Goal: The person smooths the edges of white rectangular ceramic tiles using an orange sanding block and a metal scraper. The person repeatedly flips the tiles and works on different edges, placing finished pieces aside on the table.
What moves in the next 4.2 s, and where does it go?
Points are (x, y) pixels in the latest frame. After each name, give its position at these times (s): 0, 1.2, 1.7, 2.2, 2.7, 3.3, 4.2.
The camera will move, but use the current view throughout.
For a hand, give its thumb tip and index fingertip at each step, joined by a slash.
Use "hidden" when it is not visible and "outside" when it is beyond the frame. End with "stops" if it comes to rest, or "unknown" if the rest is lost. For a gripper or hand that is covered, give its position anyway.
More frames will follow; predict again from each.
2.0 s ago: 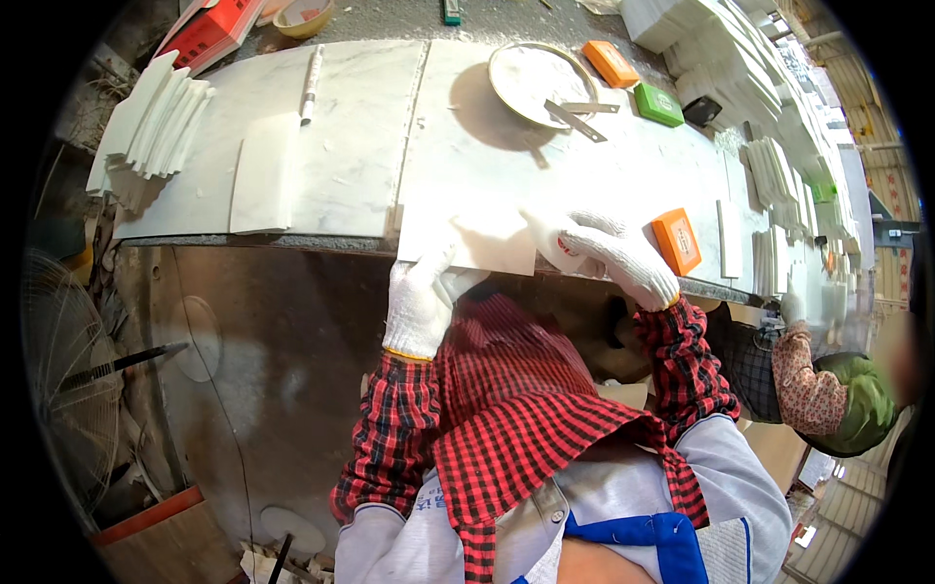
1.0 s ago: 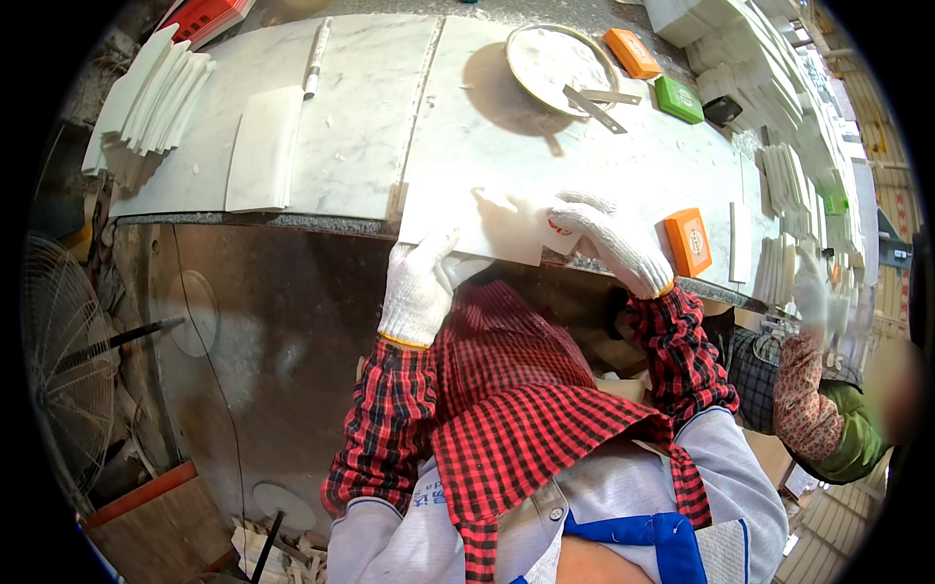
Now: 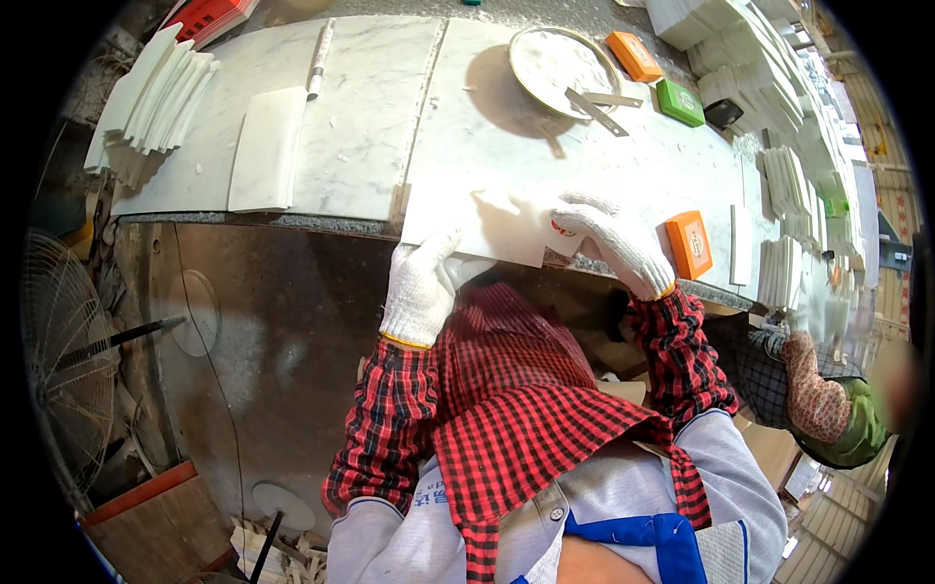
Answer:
white rectangular tile: (475, 228) (428, 223) (516, 123) (541, 91) (562, 67) (543, 220) (565, 211)
small white glue bottle: (560, 228) (366, 92) stops
dark metal scraper blade: (596, 112) hidden (593, 109) (619, 83) (633, 107) (614, 216) (579, 232)
left hand: (451, 225)/(459, 198) (396, 233)/(402, 202) (494, 110)/(498, 98) (530, 60)/(522, 56) (595, 41)/(577, 31) (529, 232)/(516, 202) (556, 220)/(539, 221)
right hand: (557, 212)/(547, 208) (549, 123)/(565, 91) (604, 115)/(599, 103) (630, 99)/(624, 80) (649, 131)/(644, 107) (624, 239)/(617, 217) (602, 264)/(583, 243)

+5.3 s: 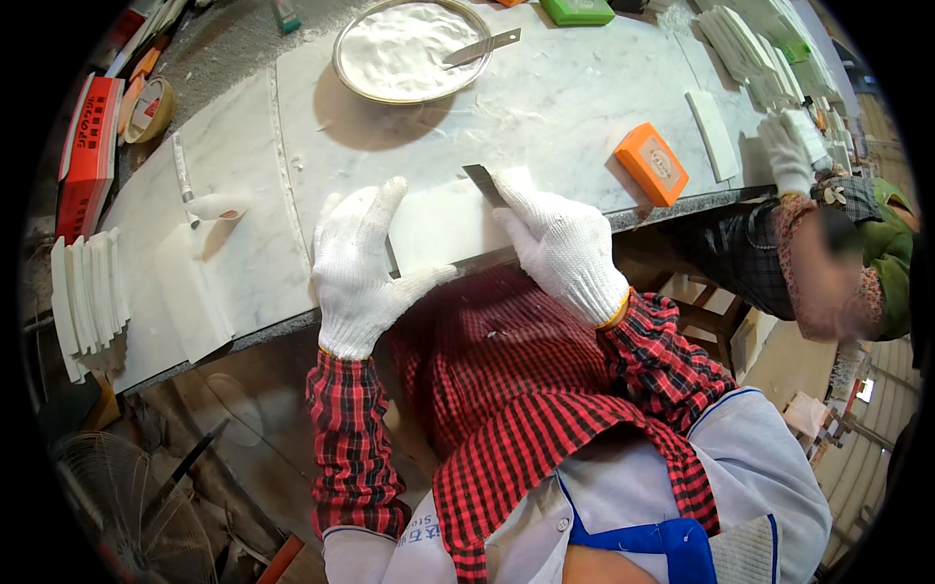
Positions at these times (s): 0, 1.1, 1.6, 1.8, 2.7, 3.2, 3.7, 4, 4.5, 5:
dark metal scraper blade: (486, 188) (475, 189) (538, 172) (533, 182) (507, 185) (486, 182) (472, 175) (476, 174) (446, 172) (479, 167)
left hand: (441, 268)/(397, 186) (437, 267)/(402, 189) (495, 270)/(477, 208) (473, 230)/(455, 173) (436, 289)/(398, 226) (445, 262)/(405, 176) (447, 266)/(412, 181) unknown
right hand: (506, 211)/(509, 192) (485, 215)/(474, 186) (553, 206)/(549, 166) (551, 220)/(547, 171) (526, 217)/(522, 168) (505, 211)/(499, 174) (493, 203)/(486, 174) (494, 202)/(487, 173) (472, 196)/(464, 160) (499, 219)/(497, 142)

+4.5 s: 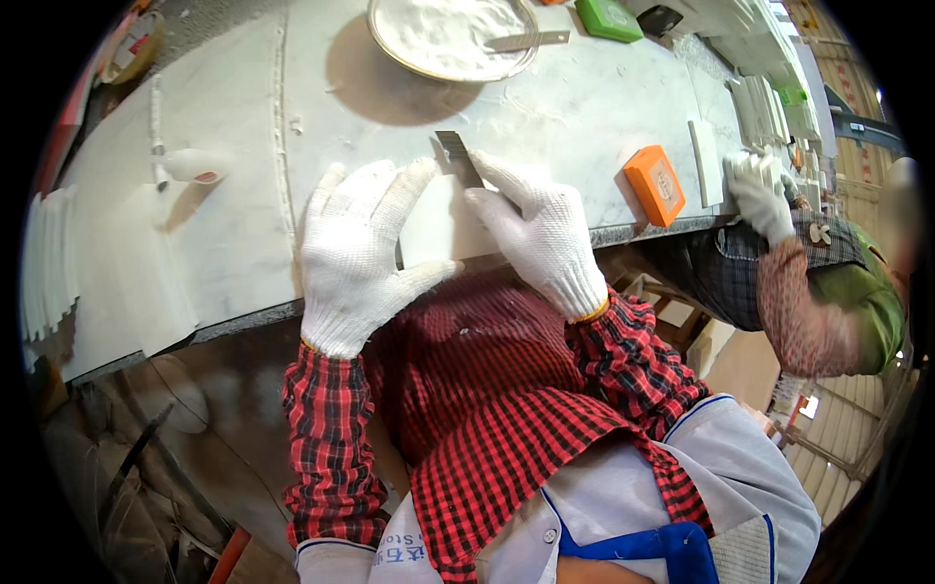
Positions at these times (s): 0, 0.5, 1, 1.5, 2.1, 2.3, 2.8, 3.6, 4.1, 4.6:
dark metal scraper blade: (460, 161) (507, 164) (399, 217) (471, 195) (506, 213) (514, 208) (521, 202) (463, 224) (643, 178) (549, 139)
metal scraper blade with hole: (527, 41) (527, 41) (527, 41) (497, 37) (505, 159) (512, 148) (491, 191) (515, 27) (525, 38) (525, 38)
left hand: (441, 263)/(421, 164) (423, 219)/(398, 132) (433, 251)/(448, 235) (463, 248)/(477, 246) (507, 256)/(502, 248) (509, 260)/(502, 250) (516, 259)/(507, 248) (472, 276)/(486, 267) (574, 283)/(590, 223) (482, 192)/(484, 127)
right hand: (485, 193)/(481, 151) (521, 224)/(527, 139) (547, 138)/(559, 73) (525, 30)/(525, 26) (554, 208)/(546, 193) (556, 208)/(548, 192) (558, 225)/(554, 210) (561, 30)/(557, 9) (629, 205)/(613, 197) (568, 176)/(543, 170)

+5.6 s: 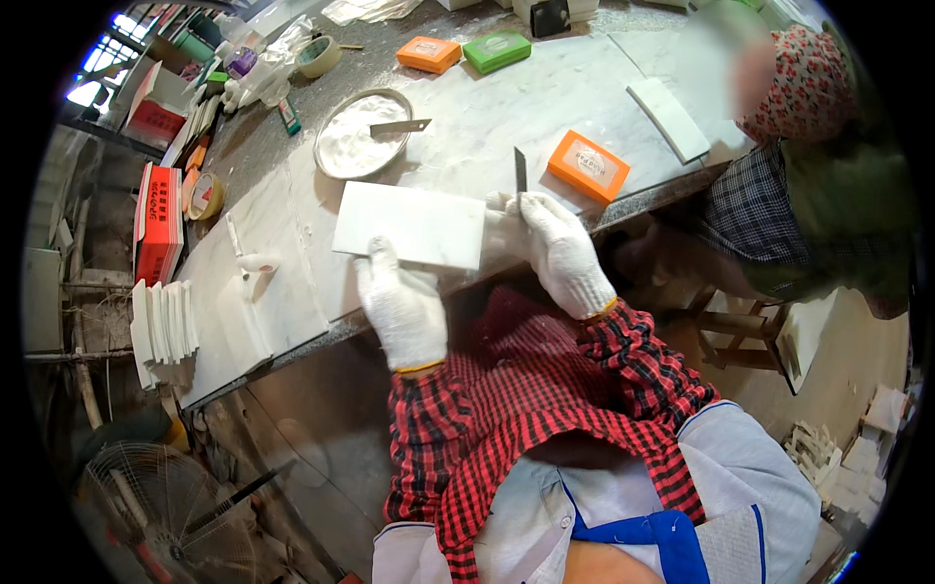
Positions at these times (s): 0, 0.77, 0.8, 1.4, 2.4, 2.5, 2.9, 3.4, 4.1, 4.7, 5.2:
white rectangular tile: (409, 226) (502, 309) (505, 310) (511, 312) (498, 307) (491, 301) (455, 306) (432, 293) (584, 205) (663, 110) (672, 112)
dark metal scraper blade: (520, 174) (541, 259) (542, 261) (526, 271) (508, 296) (508, 285) (382, 150) (381, 158) stops
left hand: (374, 235)/(379, 213) (436, 284)/(504, 255) (436, 285)/(507, 256) (450, 281)/(515, 264) (446, 277)/(495, 256) (434, 275)/(498, 252) (370, 301)/(441, 255) (362, 296)/(405, 248) (513, 319)/(555, 275) (277, 338)/(228, 351) (265, 344)/(213, 355)
right hand: (526, 196)/(503, 199) (577, 285)/(560, 266) (577, 286)/(558, 264) (563, 291)/(549, 266) (549, 313)/(535, 288) (559, 294)/(539, 271) (423, 155)/(399, 140) (438, 251)/(422, 208) (584, 262)/(594, 201) (667, 141)/(681, 108) (668, 150)/(682, 115)

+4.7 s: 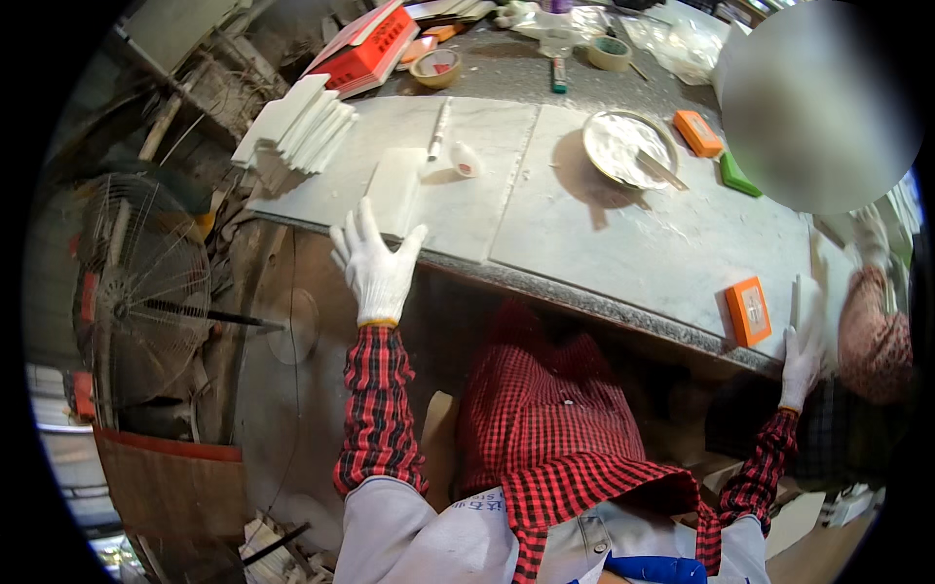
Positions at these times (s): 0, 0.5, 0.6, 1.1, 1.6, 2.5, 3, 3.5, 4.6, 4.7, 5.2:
white rectangular tile: (805, 307) (813, 324) stops
white rectangular tile: (392, 191) (388, 191) (387, 203) (575, 331) (572, 323) (625, 317) (650, 325) (642, 336) (664, 362) stops
left hand: (416, 231)/(359, 201) (403, 226)/(345, 193) (399, 247)/(343, 204) (533, 369)/(533, 257) (513, 277)/(570, 265) (543, 243)/(604, 255) (598, 300)/(606, 286) (608, 336)/(612, 294) (601, 403)/(641, 391) (608, 408)/(643, 399) (617, 398)/(651, 375)
right hand: (792, 330)/(816, 314) (800, 338)/(822, 321) (774, 349)/(796, 323) (595, 308)/(610, 267) (591, 308)/(625, 267) (662, 360)/(700, 317) (593, 369)/(635, 294) (670, 349)/(705, 301) (728, 342)/(702, 306) (727, 343)/(701, 306) (733, 337)/(706, 304)

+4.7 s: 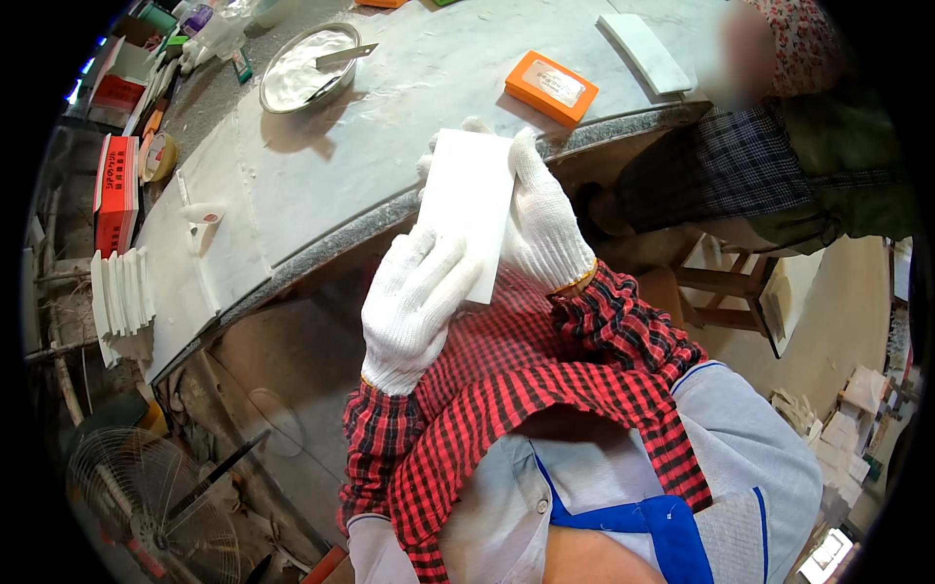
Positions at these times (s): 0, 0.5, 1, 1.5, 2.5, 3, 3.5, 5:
white rectangular tile: (465, 212) (471, 205) (437, 202) (408, 202) (390, 183) (384, 188) stops
orange sanding block: (551, 86) (551, 86) (551, 86) (551, 86) (445, 100) (302, 154) (366, 127) (360, 127)
left hand: (454, 294)/(471, 260) (452, 279)/(459, 232) (374, 207)/(392, 191) (387, 208)/(385, 190) (362, 185)/(352, 180) stops
right hand: (530, 133)/(465, 127) (527, 123)/(470, 120) (467, 121)/(444, 120) (396, 194)/(389, 142) (461, 142)/(425, 80) (330, 189)/(294, 149) (378, 167)/(338, 128) (371, 165)/(336, 127)

